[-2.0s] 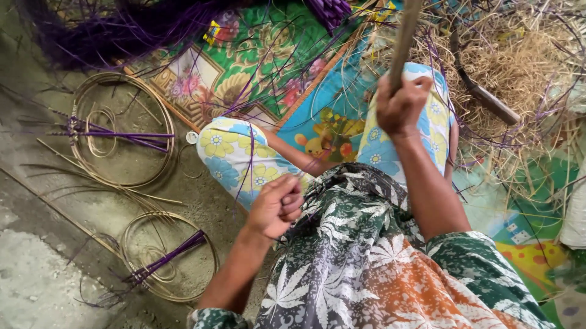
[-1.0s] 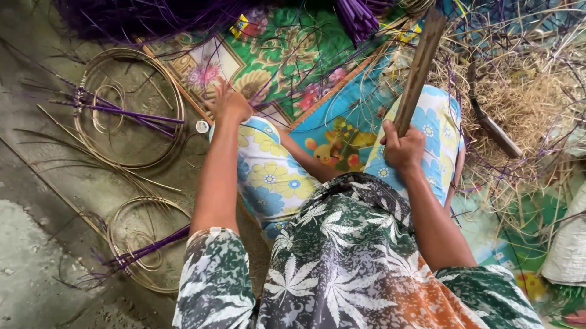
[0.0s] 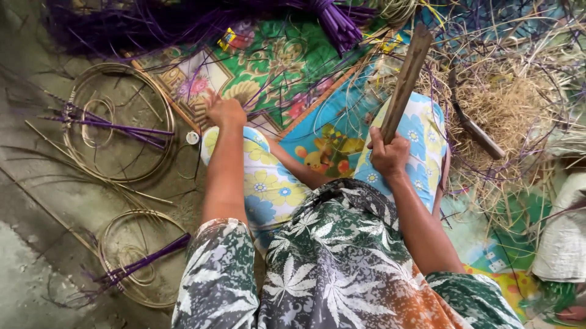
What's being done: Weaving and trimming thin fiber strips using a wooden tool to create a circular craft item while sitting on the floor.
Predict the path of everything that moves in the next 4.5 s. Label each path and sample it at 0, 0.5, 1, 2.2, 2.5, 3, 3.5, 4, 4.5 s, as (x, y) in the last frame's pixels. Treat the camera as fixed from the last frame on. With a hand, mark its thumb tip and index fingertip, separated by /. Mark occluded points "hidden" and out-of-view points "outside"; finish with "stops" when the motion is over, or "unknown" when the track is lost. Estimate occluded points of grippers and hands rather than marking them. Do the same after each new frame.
long brown machete-like knife: (403, 89) (412, 88) (420, 83) (277, 77) (260, 96) (350, 54) (466, 49) (375, 62) (294, 73)
bunch of thin split purple strips: (247, 87) (245, 81) (306, 111) (313, 115) (315, 113) (325, 133) (289, 151) (307, 135) (313, 144)
left hand: (232, 111)/(230, 111) (243, 93)/(240, 99) (291, 132)/(288, 144) (310, 145)/(301, 156) (310, 152)/(304, 162) (323, 162)/(318, 177) (277, 178)/(278, 188) (300, 158)/(298, 172) (313, 152)/(312, 170)
right hand: (372, 126)/(368, 144) (374, 129)/(365, 147) (369, 126)/(358, 139) (306, 137)/(320, 143) (302, 141)/(313, 143) (352, 89)/(359, 104) (452, 60)/(447, 77) (363, 109)/(357, 119) (313, 125)/(326, 139)

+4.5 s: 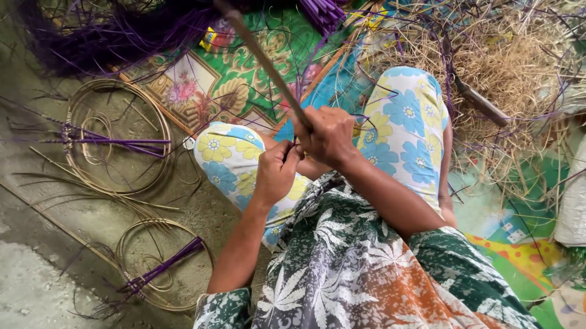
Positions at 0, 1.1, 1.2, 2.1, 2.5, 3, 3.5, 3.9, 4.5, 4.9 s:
long brown machete-like knife: (268, 69) (299, 63) (258, 98) (243, 108) (277, 64) (431, 22) (245, 85) (248, 98) (354, 40) (409, 23)
bunch of thin split purple strips: (299, 137) (292, 135) (292, 130) (300, 124) (297, 136) (258, 171) (225, 150) (226, 148) (239, 148) (238, 148)
left hand: (299, 145)/(301, 163) (289, 156)/(290, 173) (292, 152)/(292, 172) (297, 154)/(296, 175) (299, 157)/(299, 178) (246, 196)/(250, 204) (299, 149)/(305, 154) (299, 150)/(302, 156) (300, 193)/(303, 191) (274, 209)/(276, 212)
right hand: (295, 118)/(311, 130) (321, 109)/(327, 119) (293, 134)/(305, 143) (298, 147)/(312, 139) (304, 107)/(319, 119) (418, 34)/(413, 51) (298, 126)/(304, 131) (295, 131)/(305, 135) (350, 67)/(352, 80) (398, 42)/(397, 51)

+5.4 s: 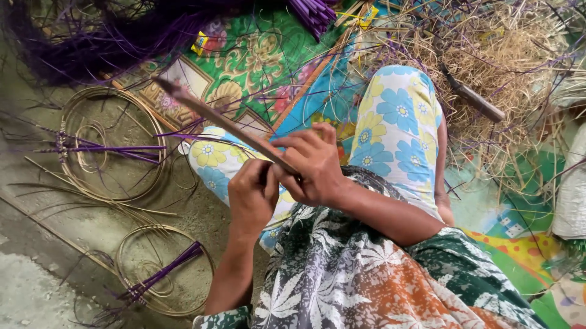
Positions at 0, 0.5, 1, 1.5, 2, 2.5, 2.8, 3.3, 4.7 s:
long brown machete-like knife: (231, 128) (229, 163) (275, 61) (304, 52) (211, 117) (338, 38) (274, 109) (235, 116) (275, 74)
bunch of thin split purple strips: (229, 144) (232, 147) (230, 150) (233, 156) (230, 152) (242, 176) (234, 175) (230, 174) (235, 177)
left hand: (274, 164)/(273, 177) (269, 180)/(278, 195) (287, 198)/(288, 213) (270, 206)/(268, 214) (278, 208)/(277, 217) (267, 263)/(265, 269) (249, 251)/(242, 225) (294, 189)/(288, 187) (275, 203)/(268, 227)
right hand: (272, 163)/(285, 165) (264, 183)/(268, 180) (288, 103)/(302, 116) (306, 105)/(303, 102) (263, 144)/(264, 154) (334, 67)/(338, 72) (297, 126)/(298, 129) (274, 157)/(291, 158) (263, 147)/(290, 151)

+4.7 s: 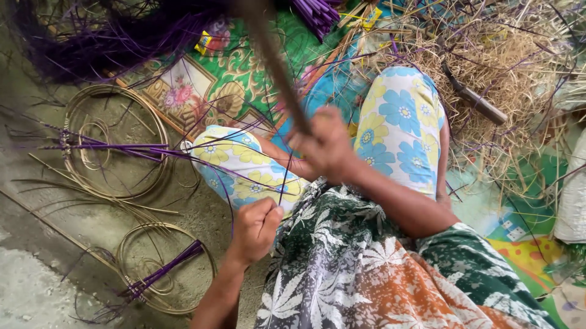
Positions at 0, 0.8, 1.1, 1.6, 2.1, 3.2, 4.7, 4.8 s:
long brown machete-like knife: (279, 73) (307, 44) (361, 31) (222, 169) (321, 39) (261, 71) (306, 45) (326, 36)
bunch of thin split purple strips: (238, 175) (240, 174) (239, 174) (238, 188) (243, 177) stops
left hand: (278, 201)/(270, 226) (296, 244)/(282, 261) (276, 249)/(264, 262) (263, 192)/(260, 208) (253, 219)/(250, 237) (278, 259)/(265, 270) (301, 208)/(299, 214) (296, 219)/(294, 224)
right hand: (266, 145)/(293, 150) (305, 82)/(315, 80) (354, 58)/(356, 72) (262, 181)/(263, 182) (315, 71)/(326, 84) (285, 112)/(289, 113) (321, 86)/(335, 92) (335, 74)/(348, 85)

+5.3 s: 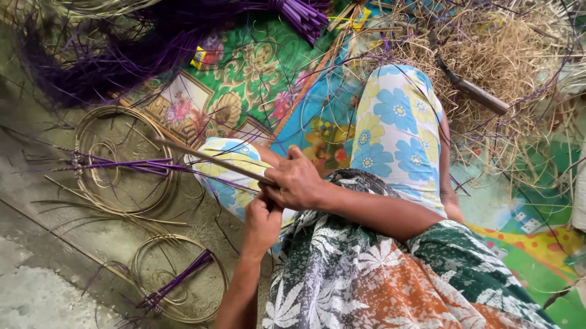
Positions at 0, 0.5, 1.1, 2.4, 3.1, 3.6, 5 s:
long brown machete-like knife: (218, 163) (274, 70) (229, 210) (224, 127) (269, 65) (222, 132) (371, 13)
left hand: (282, 198)/(285, 204) (294, 226)/(293, 233) (260, 202)/(265, 206) (273, 204)/(274, 201) (256, 266)/(255, 274) (271, 191)/(269, 179) (271, 229)/(274, 231)
right hand: (264, 186)/(274, 183) (297, 106)/(309, 110) (269, 205)/(272, 199) (262, 169)/(252, 154) (293, 100)/(305, 108) (265, 155)/(278, 158) (364, 25)/(364, 28)

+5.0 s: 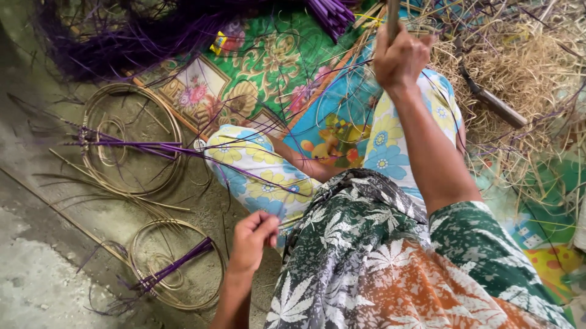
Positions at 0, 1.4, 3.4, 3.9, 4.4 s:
long brown machete-like knife: (393, 14) (376, 41) hidden hidden hidden
bunch of thin split purple strips: (247, 175) (213, 159) (243, 174) (239, 178) (259, 163)
left hand: (276, 222)/(278, 224) (201, 155)/(201, 147) (231, 178)/(228, 178) (224, 182)/(222, 185) (254, 168)/(246, 175)
right hand: (385, 24)/(384, 28) (358, 66)/(357, 74) unknown

